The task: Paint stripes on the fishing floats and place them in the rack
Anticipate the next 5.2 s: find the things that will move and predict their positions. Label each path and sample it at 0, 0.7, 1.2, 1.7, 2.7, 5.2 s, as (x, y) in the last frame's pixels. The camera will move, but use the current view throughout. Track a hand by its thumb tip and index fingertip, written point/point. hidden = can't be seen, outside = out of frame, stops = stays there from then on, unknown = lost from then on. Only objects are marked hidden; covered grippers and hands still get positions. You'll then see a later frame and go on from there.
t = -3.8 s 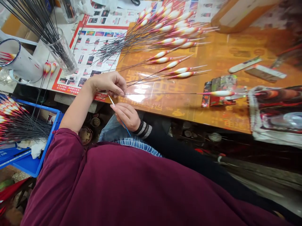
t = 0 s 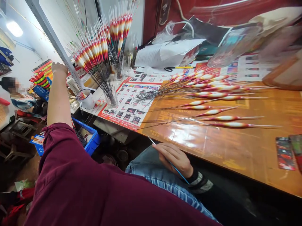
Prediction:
thin blue paintbrush: (169, 161) (191, 162) (285, 194) outside outside outside
red and white fishing float: (233, 125) (233, 125) (233, 125) (282, 124) (288, 132) (290, 133)
left hand: (67, 67)/(69, 67) (147, 108)/(148, 108) (176, 112)/(174, 113) (198, 116)/(194, 116) (211, 119)/(204, 122) (216, 123)/(207, 123)
right hand: (159, 152)/(155, 145) (180, 155)/(175, 145) (252, 173)/(266, 161) (291, 180)/outside outside outside

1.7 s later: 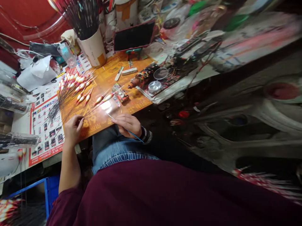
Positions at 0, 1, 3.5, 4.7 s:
thin blue paintbrush: (126, 129) (134, 118) (132, 115) (121, 124)
red and white fishing float: (108, 98) (112, 98) (113, 98) (116, 99)
left hand: (83, 119)/(84, 119) (90, 115)/(91, 116) (93, 115)/(92, 116) (94, 116)/(94, 117)
right hand: (119, 126)/(112, 122) (127, 113)/(122, 108) (126, 111)/(120, 106) (115, 121)/(109, 119)

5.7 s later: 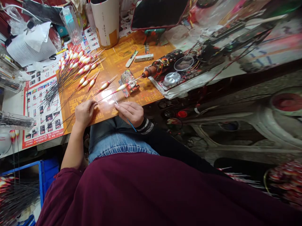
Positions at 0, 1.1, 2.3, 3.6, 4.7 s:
thin blue paintbrush: (125, 116) (124, 115) (95, 138) (80, 144) (99, 142)
red and white fishing float: (122, 87) (123, 87) (122, 92) (112, 105) (119, 98)
left hand: (97, 103)/(96, 105) (96, 103)/(97, 105) (72, 124)/(72, 125) (75, 129)/(73, 128) (82, 114)/(86, 115)
right hand: (119, 111)/(114, 107) (119, 111)/(113, 107) (91, 138)/(82, 137) (79, 142)/(68, 142) (94, 141)/(84, 141)

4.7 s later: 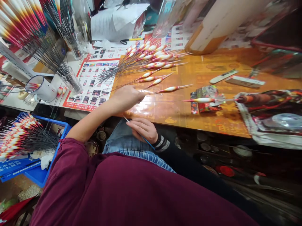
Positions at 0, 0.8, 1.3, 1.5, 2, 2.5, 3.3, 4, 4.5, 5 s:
thin blue paintbrush: (140, 133) (140, 136) (140, 137) (139, 136) (145, 136) (248, 151) outside outside outside outside
red and white fishing float: (157, 81) (157, 81) (157, 81) (157, 81) (157, 81) (157, 81) (168, 76) (169, 76) (171, 75) (174, 74)
right hand: (132, 129)/(126, 124) (132, 130)/(127, 127) (131, 130)/(126, 127) (131, 130)/(126, 127) (135, 129)/(129, 126) (224, 134)/(229, 123) outside outside outside outside

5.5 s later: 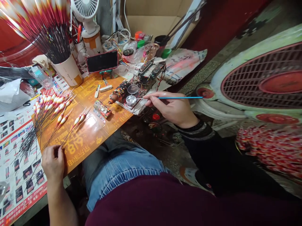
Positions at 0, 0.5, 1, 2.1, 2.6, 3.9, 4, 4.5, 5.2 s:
thin blue paintbrush: (170, 98) (176, 100) (141, 136) (124, 138) (125, 137) (128, 136) (128, 135) (119, 131) (119, 131)
red and white fishing float: (82, 117) (82, 117) (82, 117) (82, 119) (89, 123) (95, 114) stops
left hand: (61, 146)/(60, 147) (60, 147)/(59, 149) (60, 148)/(60, 148) (61, 149)/(62, 147) (62, 149)/(63, 147) (73, 139)/(74, 139) (75, 137)/(76, 138) (80, 133)/(80, 134) (80, 134)/(81, 136)
right hand: (149, 97)/(143, 98) (154, 100)/(147, 99) (128, 133)/(120, 131) (115, 137)/(109, 136) (117, 137)/(111, 135) (119, 135)/(112, 133) (120, 133)/(114, 131) (114, 130)/(108, 124) (115, 130)/(110, 124)

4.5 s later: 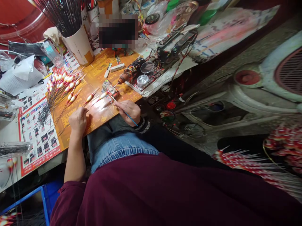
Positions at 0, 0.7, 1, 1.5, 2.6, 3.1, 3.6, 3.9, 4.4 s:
thin blue paintbrush: (123, 110) (123, 109) (123, 109) (122, 110) (112, 123) stops
right hand: (119, 109)/(113, 103) (120, 110)/(115, 102) (119, 109)/(113, 102) (119, 109)/(114, 102) (108, 122)/(101, 119) (107, 121)/(100, 117) stops

